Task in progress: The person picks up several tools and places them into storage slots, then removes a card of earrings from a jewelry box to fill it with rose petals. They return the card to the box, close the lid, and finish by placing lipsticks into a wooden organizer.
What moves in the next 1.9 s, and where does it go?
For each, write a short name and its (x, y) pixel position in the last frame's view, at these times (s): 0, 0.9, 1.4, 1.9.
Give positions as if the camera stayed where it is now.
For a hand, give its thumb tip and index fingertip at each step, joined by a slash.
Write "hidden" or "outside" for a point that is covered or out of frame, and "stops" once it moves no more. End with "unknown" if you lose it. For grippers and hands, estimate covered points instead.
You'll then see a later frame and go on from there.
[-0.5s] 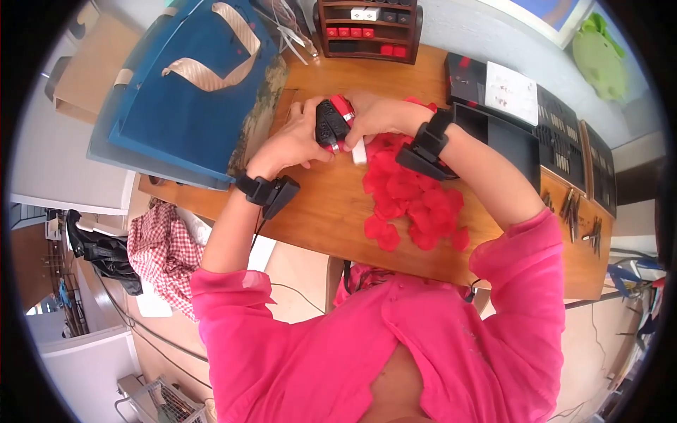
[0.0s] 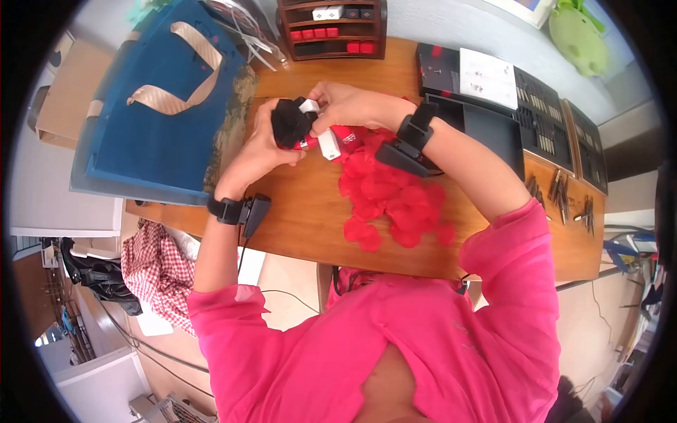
red lipstick with silver band: (305, 143) (296, 148) (287, 146) (288, 152)
white lipstick: (309, 107) (303, 112) (324, 112) (321, 108)
black patterned lipstick: (287, 126) (274, 137) (285, 132) (282, 132)
glossy black lipstick: hidden (305, 130) (324, 124) (324, 124)
left hand: (301, 150)/(285, 103) (289, 142)/(283, 116) (287, 150)/(273, 116) (285, 165)/(279, 145)
right hand: (315, 136)/(308, 112) (311, 112)/(307, 97) (332, 104)/(332, 96) (343, 147)/(338, 134)

